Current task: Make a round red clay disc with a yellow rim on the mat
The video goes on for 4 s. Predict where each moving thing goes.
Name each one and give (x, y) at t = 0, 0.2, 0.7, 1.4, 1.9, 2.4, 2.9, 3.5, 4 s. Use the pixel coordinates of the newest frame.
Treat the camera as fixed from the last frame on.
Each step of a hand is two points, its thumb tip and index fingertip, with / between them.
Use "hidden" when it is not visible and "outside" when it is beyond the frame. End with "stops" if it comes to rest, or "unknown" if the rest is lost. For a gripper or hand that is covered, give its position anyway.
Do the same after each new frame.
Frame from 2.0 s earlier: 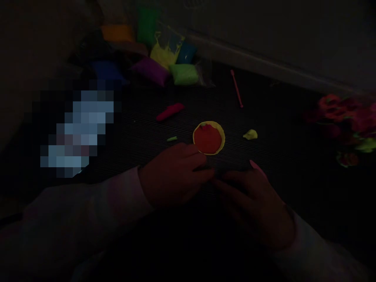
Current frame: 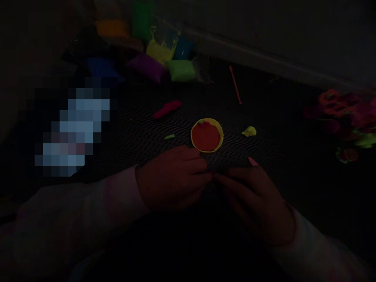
small green clay strip: (170, 136) (170, 136) (170, 136) (170, 136) (170, 136) (170, 136) (170, 136) (170, 136) (185, 140)
small red clay bit: (213, 175) (213, 178) (210, 171) (212, 166) (209, 177) (210, 178) (206, 174) stops
left hand: (204, 186)/(211, 180) (204, 186)/(213, 179) (203, 171)/(207, 169) (203, 171)/(206, 169) (203, 170)/(205, 168) (202, 168)/(204, 166) (185, 131)/(190, 129) (170, 142)/(171, 138) (169, 114)/(169, 105)

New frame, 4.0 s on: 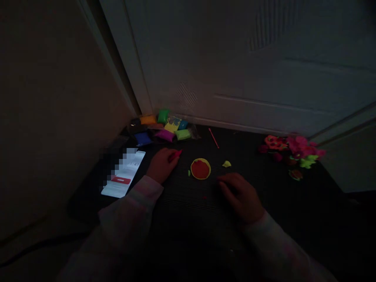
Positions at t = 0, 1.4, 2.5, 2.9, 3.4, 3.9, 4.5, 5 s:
red clay roll: (175, 155) hidden (206, 219) (205, 219) (178, 198) (174, 161) stops
pink plastic clay knife: hidden (209, 213) (214, 216) (211, 217) (212, 213) (234, 193) (235, 196) (235, 196)
left hand: (178, 158)/(178, 153) (207, 221)/(209, 214) (206, 222)/(207, 218) (206, 221)/(208, 217) (183, 198)/(184, 192) (174, 164)/(177, 159) (175, 164)/(175, 157) (174, 162)/(173, 154)
right hand: (223, 185)/(218, 180) (219, 224)/(215, 229) (222, 228)/(218, 230) (218, 227)/(218, 234) (220, 224)/(216, 223) (241, 205)/(236, 194) (214, 210)/(209, 206) (225, 176)/(222, 171)

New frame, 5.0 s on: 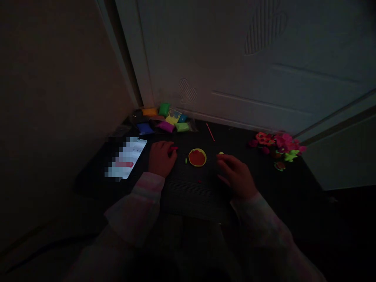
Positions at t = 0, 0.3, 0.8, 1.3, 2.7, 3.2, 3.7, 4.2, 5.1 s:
left hand: (174, 151)/(173, 144) (183, 129)/(183, 122) (186, 136)/(188, 131) (189, 139)/(191, 135) stops
right hand: (218, 162)/(216, 159) (218, 153)/(219, 157) (225, 152)/(224, 152) (233, 152)/(230, 151) (216, 206)/(212, 190) (214, 210)/(210, 192) (214, 211)/(210, 192) (213, 212)/(210, 191) (214, 209)/(211, 189)

